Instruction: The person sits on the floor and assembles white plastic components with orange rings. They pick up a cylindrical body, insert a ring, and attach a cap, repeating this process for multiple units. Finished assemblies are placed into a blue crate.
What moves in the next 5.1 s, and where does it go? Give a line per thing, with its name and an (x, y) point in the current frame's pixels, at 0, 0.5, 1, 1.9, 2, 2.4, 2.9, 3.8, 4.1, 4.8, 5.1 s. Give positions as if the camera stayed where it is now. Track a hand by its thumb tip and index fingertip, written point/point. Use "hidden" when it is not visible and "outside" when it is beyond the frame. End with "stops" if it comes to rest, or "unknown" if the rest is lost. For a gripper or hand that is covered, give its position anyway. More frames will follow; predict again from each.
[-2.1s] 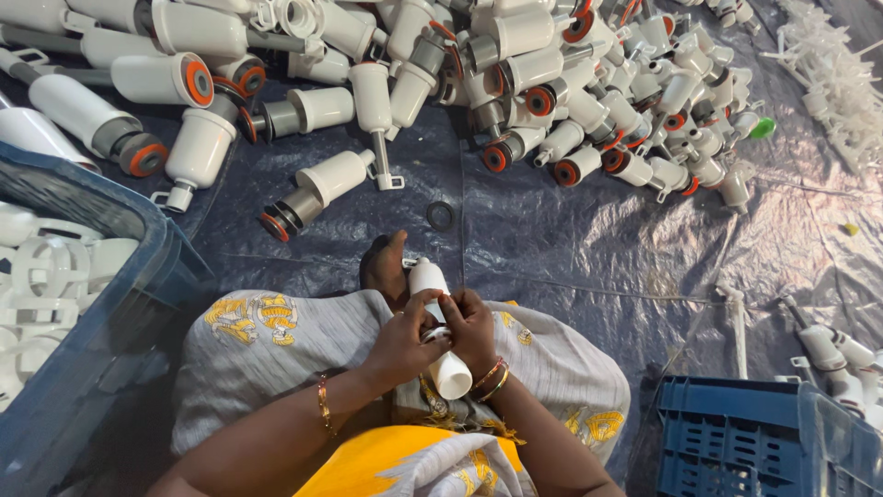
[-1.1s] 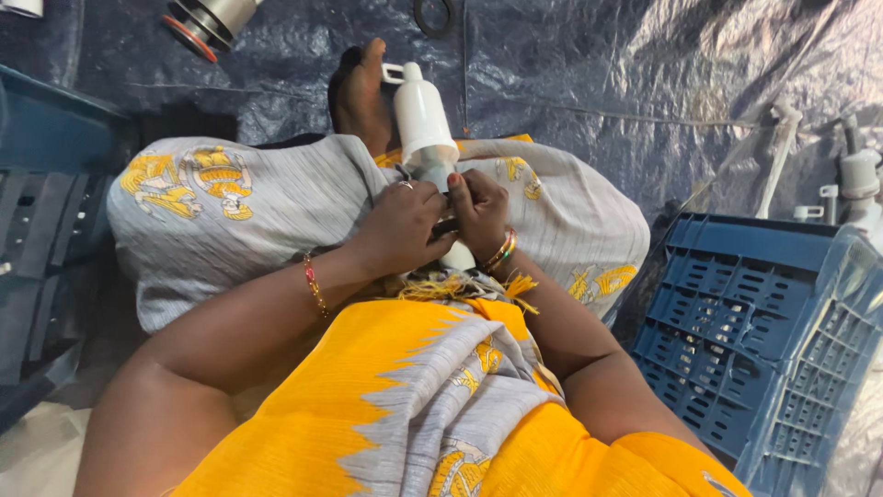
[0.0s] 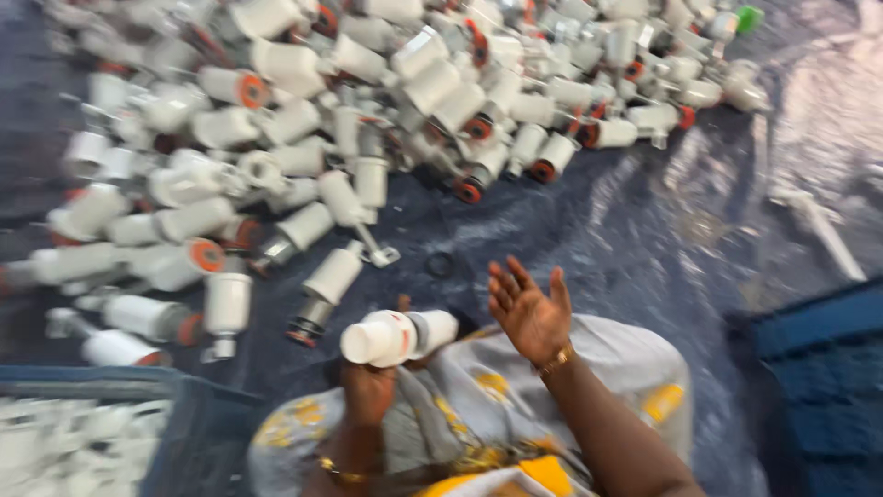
white cylindrical valve body with orange ring: (429, 330) (424, 330) (425, 330) (431, 324) (432, 323) (433, 325) (425, 318) (419, 336) (411, 345) stops
white slotted plastic cap: (375, 341) (366, 342) (361, 344) (377, 330) (376, 328) (373, 331) (355, 329) (353, 326) (350, 336) (355, 334) (347, 333)
left hand: (355, 322)/(376, 308) (347, 324)/(368, 310) (342, 330)/(361, 315) (354, 326)/(377, 310) (354, 324)/(377, 308) (347, 328)/(378, 307) (329, 324)/(346, 303) (330, 313)/(323, 299) (334, 320)/(326, 313) (344, 316)/(333, 309) (339, 324)/(321, 300)
right hand: (559, 269)/(512, 260) (563, 270)/(514, 263) (578, 276)/(521, 265) (561, 272)/(513, 270) (544, 276)/(503, 277) (447, 344)/(456, 295) (437, 344)/(436, 288) (436, 367)/(441, 310) (428, 380)/(427, 322) (424, 387)/(428, 334) (423, 375)/(421, 342)

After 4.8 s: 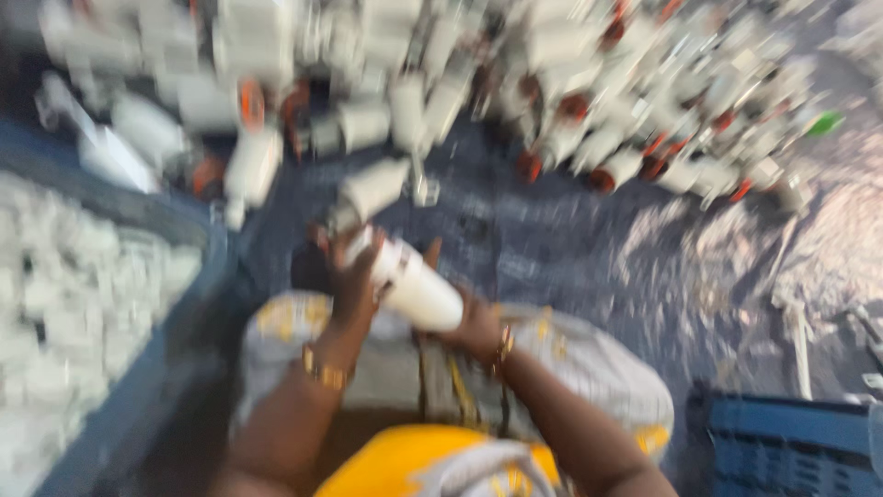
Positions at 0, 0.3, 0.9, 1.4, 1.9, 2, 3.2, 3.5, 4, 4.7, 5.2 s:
white cylindrical valve body with orange ring: (425, 295) (420, 292) (440, 316) (436, 312) (437, 313) (436, 312) (424, 284) (432, 320) (425, 281) (422, 293) (450, 311)
white slotted plastic cap: (375, 257) (371, 253) (405, 259) (404, 257) (405, 257) (403, 255) (372, 247) (389, 261) (370, 243) (379, 241) (394, 273)
left hand: (374, 235)/(362, 222) (371, 242)/(356, 208) (410, 289)/(414, 241) (416, 275)/(414, 249) (419, 274)/(416, 249) (417, 276)/(417, 251) (393, 257)/(381, 233) (406, 293)/(409, 256) (399, 264)/(387, 237) (398, 262)/(398, 230) (410, 305)/(391, 241)
right hand: (421, 335)/(437, 286) (424, 324)/(427, 290) (466, 322)/(424, 326) (466, 310)/(433, 312) (467, 309)/(436, 314) (465, 307)/(434, 318) (418, 323)/(441, 261) (449, 342)/(410, 323) (419, 315)/(444, 256) (436, 314)/(416, 300) (454, 350)/(449, 289)

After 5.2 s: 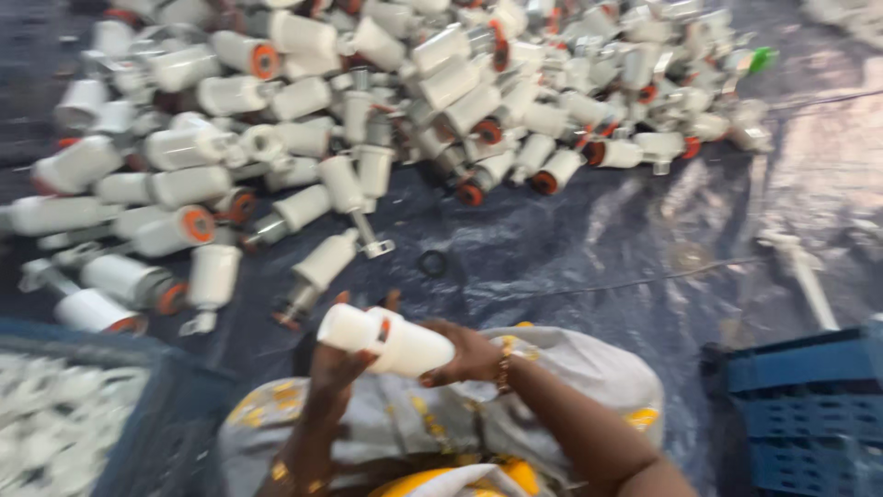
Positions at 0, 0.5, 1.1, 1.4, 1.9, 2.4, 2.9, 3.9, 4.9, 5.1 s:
white cylindrical valve body with orange ring: (415, 349) (411, 350) (442, 397) (410, 370) (376, 315) (421, 413) (457, 368) (429, 313) (442, 353) (445, 358)
white slotted plastic cap: (353, 330) (355, 331) (387, 359) (360, 340) (307, 303) (341, 379) (341, 406) (446, 376) (441, 388) (451, 382)
left hand: (372, 355)/(347, 301) (354, 319)/(341, 301) (392, 349)/(378, 314) (361, 313)/(347, 301) (299, 277)/(290, 261) (327, 368)/(323, 330) (327, 387)/(358, 332) (440, 350)/(433, 309) (408, 371)/(424, 365) (412, 360)/(433, 354)
right hand: (424, 387)/(414, 329) (421, 389)/(420, 324) (466, 436)/(407, 382) (415, 418)/(399, 342) (386, 357)/(384, 285) (440, 435)/(406, 359) (457, 334)/(448, 334) (471, 377)/(457, 353) (432, 405)/(457, 353) (435, 407)/(464, 352)

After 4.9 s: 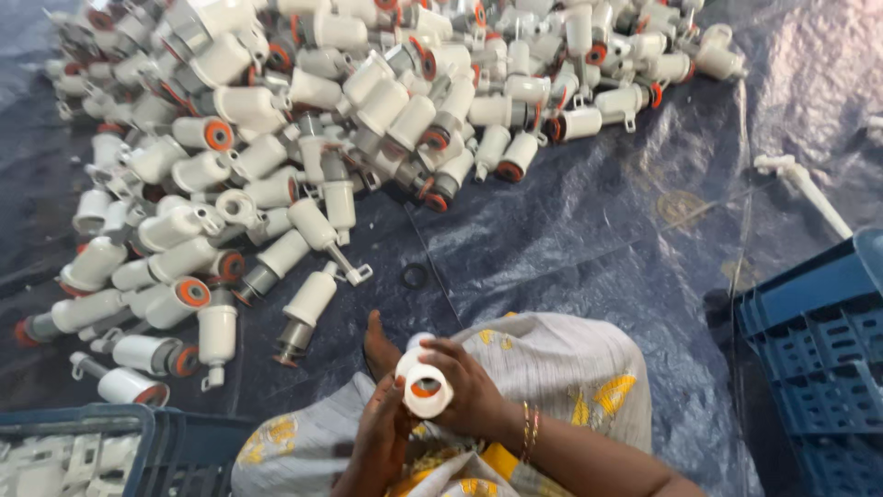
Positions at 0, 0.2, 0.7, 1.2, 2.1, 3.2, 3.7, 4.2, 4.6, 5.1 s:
white cylindrical valve body with orange ring: (421, 358) (421, 362) (427, 384) (422, 360) (406, 354) (419, 363) (426, 361) (420, 356) (416, 331) (385, 334)
white slotted plastic cap: (426, 391) (431, 384) (399, 425) (414, 397) (414, 402) (431, 424) (455, 442) (435, 405) (399, 358) (311, 335)
left hand: (396, 381)/(415, 372) (395, 370)/(418, 361) (362, 418)/(388, 396) (386, 398)/(400, 379) (386, 405)/(368, 382) (414, 420)/(416, 413) (444, 429)/(436, 414) (423, 385)/(406, 365) (371, 332)/(385, 335) (295, 322)/(316, 314)
right hand: (415, 409)/(425, 354) (414, 410)/(426, 353) (415, 452)/(412, 390) (423, 446)/(414, 370) (422, 426)/(423, 382) (429, 438)/(426, 368) (417, 390)/(423, 383) (448, 353)/(442, 351) (439, 371)/(437, 316) (400, 361)/(403, 310)

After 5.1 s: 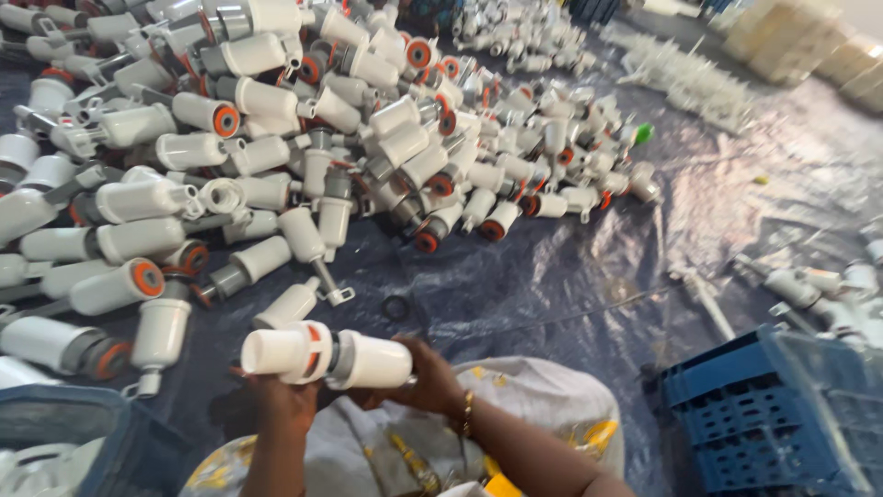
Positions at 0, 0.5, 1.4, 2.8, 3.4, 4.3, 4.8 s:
white cylindrical valve body with orange ring: (370, 362) (394, 359) (396, 364) stops
white slotted plastic cap: (286, 352) (338, 335) (343, 336) (337, 347) stops
left hand: (273, 333)/(295, 330) (302, 333)/(332, 323) (307, 334)/(333, 325) (316, 342)/(332, 341) (317, 347)/(330, 343) stops
right hand: (382, 393)/(393, 340) (398, 391)/(416, 343) (401, 395)/(415, 347) (611, 191)/(553, 159) (666, 490)/(596, 443) outside outside

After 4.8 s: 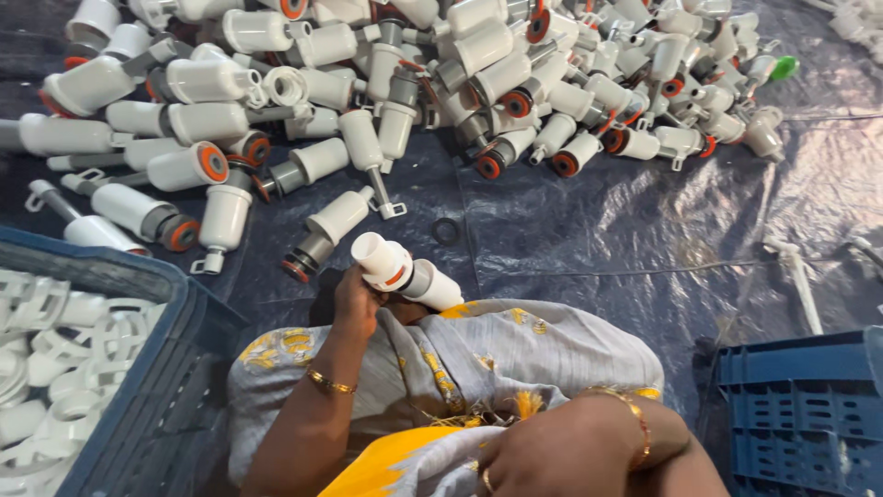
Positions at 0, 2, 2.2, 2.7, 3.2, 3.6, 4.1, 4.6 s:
white cylindrical valve body with orange ring: (432, 286) (425, 281) (430, 287) (426, 290) (445, 273) (429, 274) (418, 298) (428, 284)
white slotted plastic cap: (382, 261) (378, 257) (378, 264) (361, 270) (376, 260) (362, 243) (365, 262) (363, 263)
left hand: (360, 253)/(378, 253) (355, 245)/(376, 236) (354, 253)/(374, 244) (352, 249)/(370, 241) (362, 242)/(375, 237) (317, 239)/(347, 213) (344, 253)/(364, 237) (347, 252)/(341, 223)

